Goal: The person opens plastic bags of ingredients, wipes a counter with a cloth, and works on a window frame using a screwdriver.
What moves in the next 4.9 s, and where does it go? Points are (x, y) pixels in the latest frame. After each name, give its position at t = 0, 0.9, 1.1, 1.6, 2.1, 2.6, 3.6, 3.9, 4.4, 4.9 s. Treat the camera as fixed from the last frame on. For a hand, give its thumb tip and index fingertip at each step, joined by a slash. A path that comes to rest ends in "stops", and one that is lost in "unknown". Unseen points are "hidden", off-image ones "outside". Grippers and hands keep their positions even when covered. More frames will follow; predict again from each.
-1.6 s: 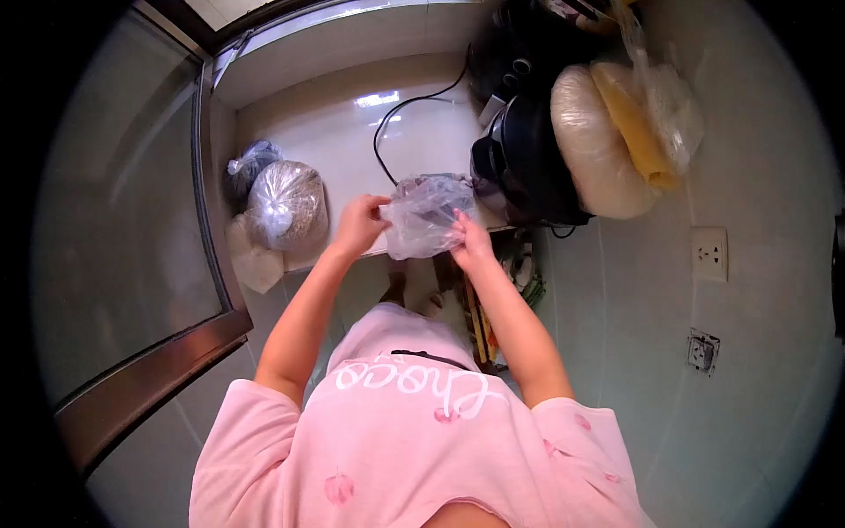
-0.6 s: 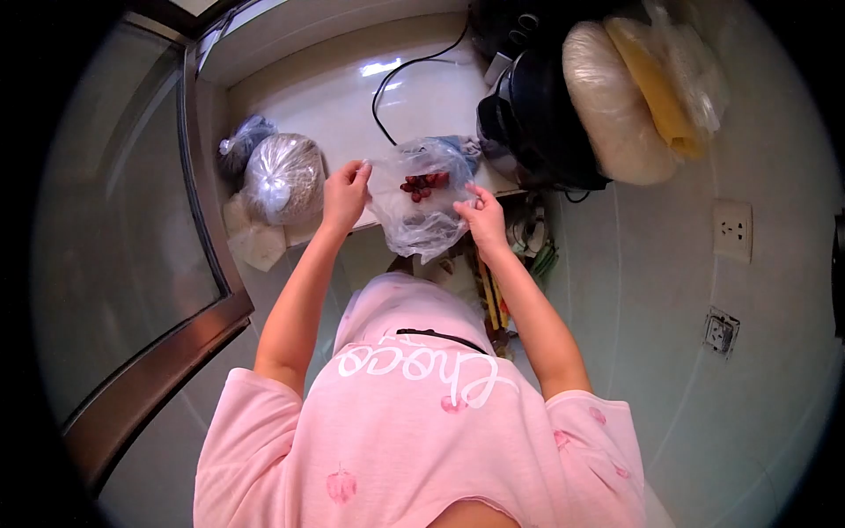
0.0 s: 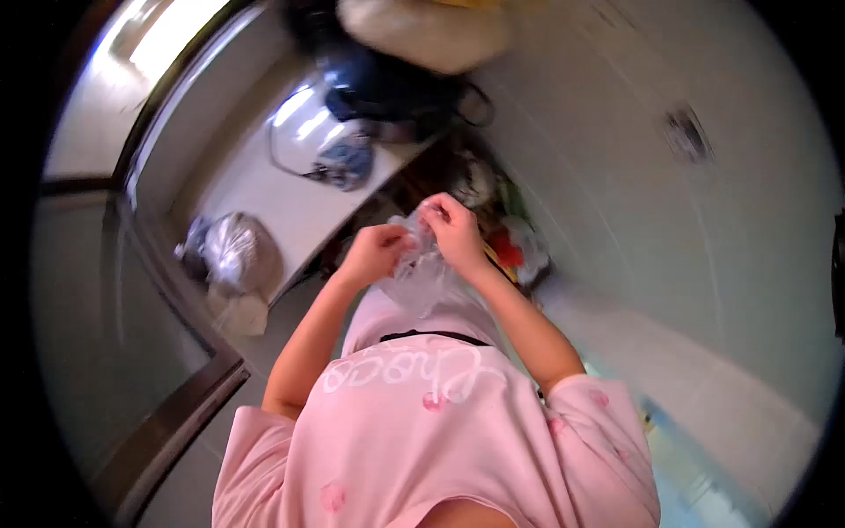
clear plastic bag of red dates: (421, 264) (493, 323) (539, 359) (622, 420) hidden hidden hidden hidden hidden hidden
black power cord with plug: (272, 132) (272, 132) (272, 132) (272, 132) (272, 132) (272, 132) (281, 95) (234, 36) outside outside
left hand: (411, 245)/(411, 249) (465, 285)/(465, 291) (453, 280)/(453, 284) (551, 343)/(543, 337) (489, 366)/(484, 362) (358, 225)/(345, 222) (248, 146)/(245, 145) (193, 31)/(187, 38) outside (295, 143)/(299, 138)
right hand: (420, 217)/(421, 211) (500, 331)/(498, 327) (543, 367)/(539, 367) (622, 427)/(620, 427) (584, 410)/(597, 404) (543, 331)/(544, 326) (447, 249)/(446, 245) (317, 110)/(317, 88) outside outside

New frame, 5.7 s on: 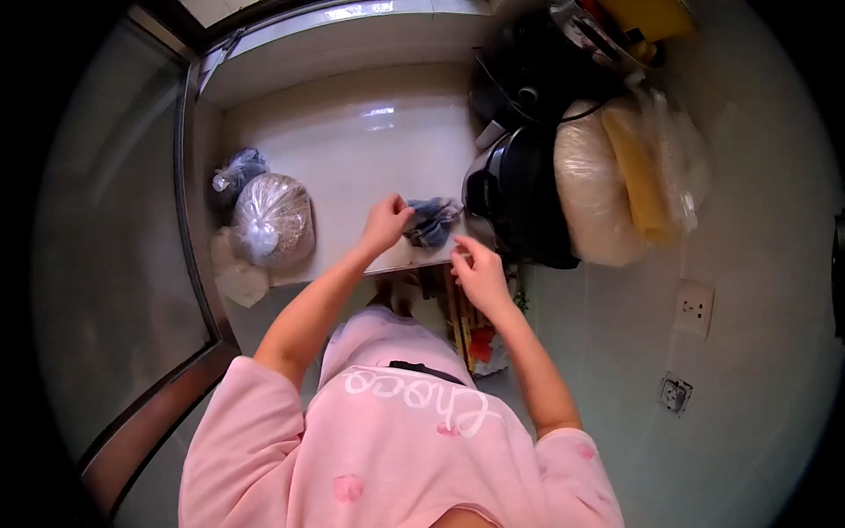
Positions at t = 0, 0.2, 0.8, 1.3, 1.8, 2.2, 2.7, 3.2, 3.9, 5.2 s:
blue checkered cloth: (430, 222) (408, 233) (355, 210) (327, 164) (388, 223) (389, 214) (367, 193) (324, 126) (409, 91) (379, 159)
left hand: (411, 212)/(400, 213) (407, 214)/(400, 208) (302, 196)/(323, 155) (243, 171)/(243, 153) (352, 293)/(350, 288) (381, 258)/(357, 238) (385, 184)/(325, 186) (328, 108)/(282, 92) (447, 82)/(426, 65) (394, 173)/(401, 143)
right hand: (455, 255)/(456, 239) (441, 215)/(442, 175) (393, 217)/(392, 189) (423, 166)/(431, 161) (441, 282)/(440, 278) (418, 253)/(435, 218) (383, 198)/(410, 159) (395, 183)/(420, 153) (407, 195)/(430, 168) (423, 236)/(436, 207)

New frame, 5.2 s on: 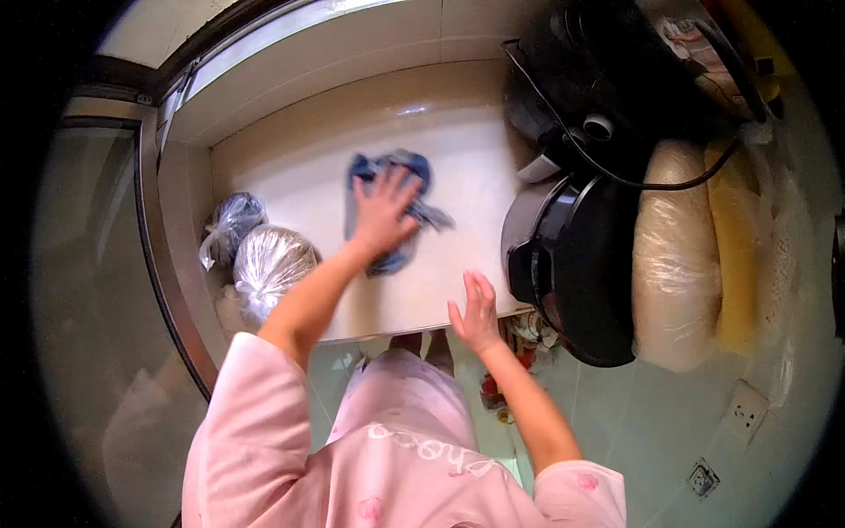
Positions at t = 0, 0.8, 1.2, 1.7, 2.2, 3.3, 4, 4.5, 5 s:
blue checkered cloth: (391, 209) (399, 245) (398, 240) (403, 203) (407, 219) (423, 264) stops
left hand: (413, 220)/(418, 181) (404, 236)/(355, 212) (432, 230)/(410, 193) (414, 211)/(374, 169) (417, 228)/(377, 181) (419, 469)/(410, 455) (349, 464)/(338, 459) (347, 461)/(337, 455) (442, 523)/(439, 516)
right hand: (453, 304)/(468, 275) (426, 290)/(436, 263) (418, 273)/(442, 234) (408, 289)/(436, 250) (444, 324)/(457, 296) (511, 477)/(516, 466) (484, 501)/(490, 490) (492, 517)/(497, 507) outside

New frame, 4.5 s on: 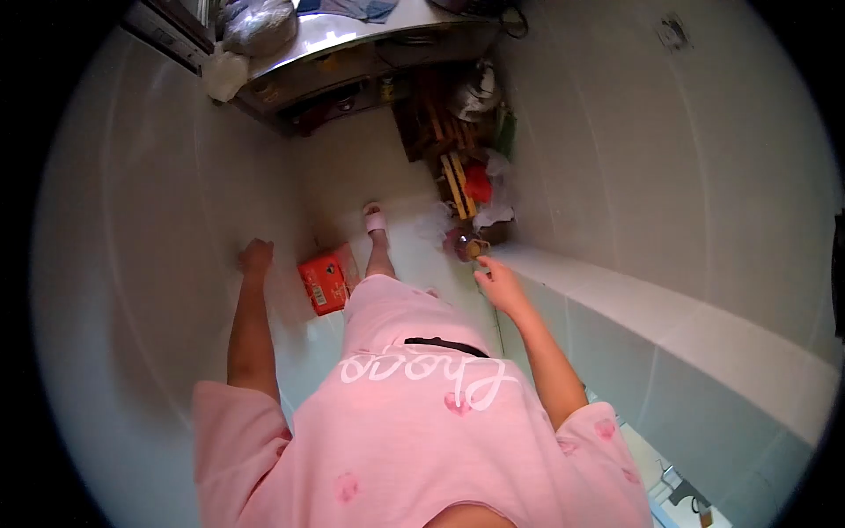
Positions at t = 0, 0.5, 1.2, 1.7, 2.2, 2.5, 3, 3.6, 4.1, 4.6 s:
black-handled screwdriver: hidden hidden (598, 413) (598, 413) (600, 407) (605, 434) (582, 499) (519, 521) (479, 481) (539, 301)
left hand: (273, 250)/(263, 248) (408, 344)/(403, 337) (401, 391)/(397, 384) (424, 426)/(420, 421) (479, 459)/(473, 449) (521, 462)/(516, 450) (584, 499)/(584, 497) (516, 524)/(516, 524) (469, 479)/(476, 480) (461, 326)/(451, 319)
right hand: (479, 273)/(482, 258) (521, 383)/(525, 369) (544, 437)/(544, 433) (591, 426)/(596, 422) (595, 415)/(599, 413) (596, 440)/(598, 437) (578, 502)/(578, 498) (526, 520)/(516, 516) (488, 483)/(474, 478) (527, 305)/(529, 320)

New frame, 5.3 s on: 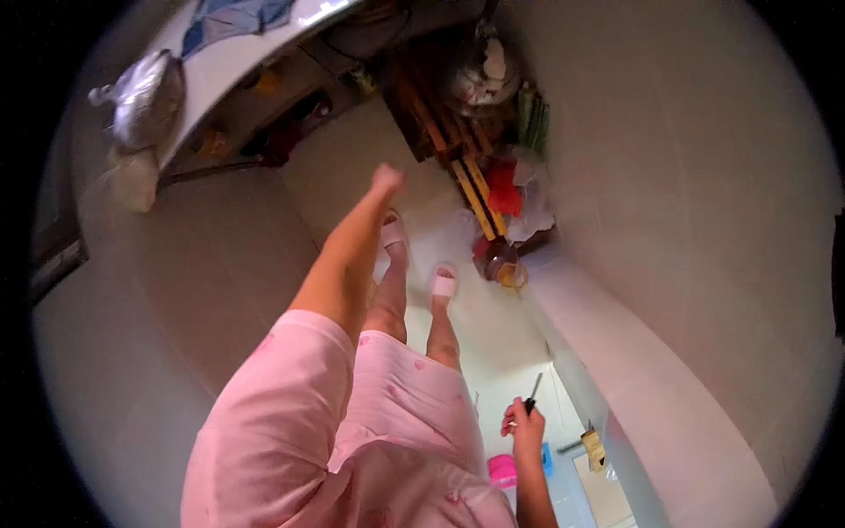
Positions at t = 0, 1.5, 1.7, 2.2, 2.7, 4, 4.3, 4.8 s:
black-handled screwdriver: (531, 400) (474, 339) (472, 337) (473, 339) (479, 350) (486, 368) (486, 379) (537, 429)
wooden folding stool with dark seat: (425, 116) (354, 157) (325, 164) (318, 156) (310, 159) (340, 180) stops
left hand: (406, 171)/(392, 174) (337, 164)/(324, 142) (314, 167)/(293, 147) (301, 157)/(272, 129) (309, 162)/(282, 140) (369, 224)/(349, 192) (360, 303)/(345, 277) (215, 361)/(213, 330)
right hand: (519, 399)/(511, 413) (460, 350)/(450, 363) (458, 349)/(448, 362) (462, 352)/(452, 366) (466, 360)/(459, 371) (474, 377)/(469, 384) (475, 375)/(463, 383) (516, 408)/(521, 419)

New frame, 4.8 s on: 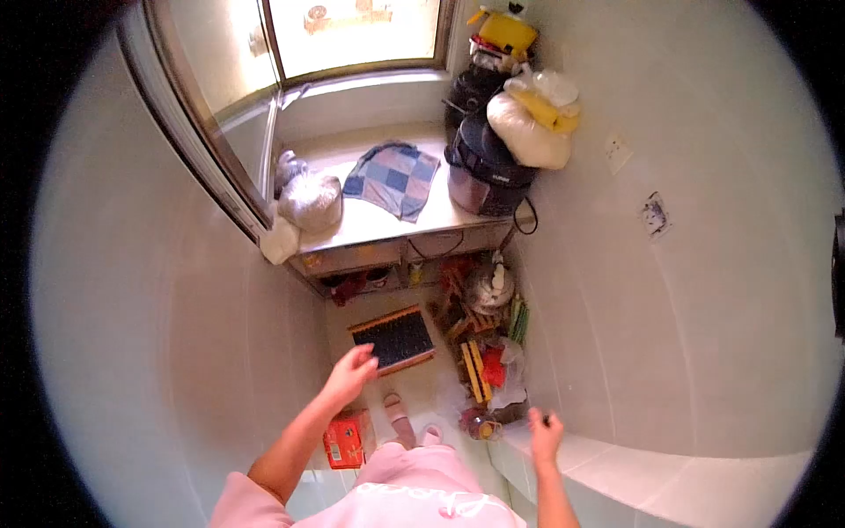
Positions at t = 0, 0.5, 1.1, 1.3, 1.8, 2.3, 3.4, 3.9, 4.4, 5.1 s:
black-handled screwdriver: (545, 420) (707, 368) (699, 363) (705, 364) (701, 364) (701, 361) (699, 360) (699, 359) (697, 358) (703, 351)
right hand: (533, 412)/(535, 424) (709, 352)/(711, 355) (709, 348)/(713, 346) (708, 349)/(711, 350) (705, 345)/(706, 346) (704, 342)/(706, 344) (702, 341)/(704, 345) (703, 341)/(705, 345) (701, 342)/(702, 349) (708, 334)/(708, 338)

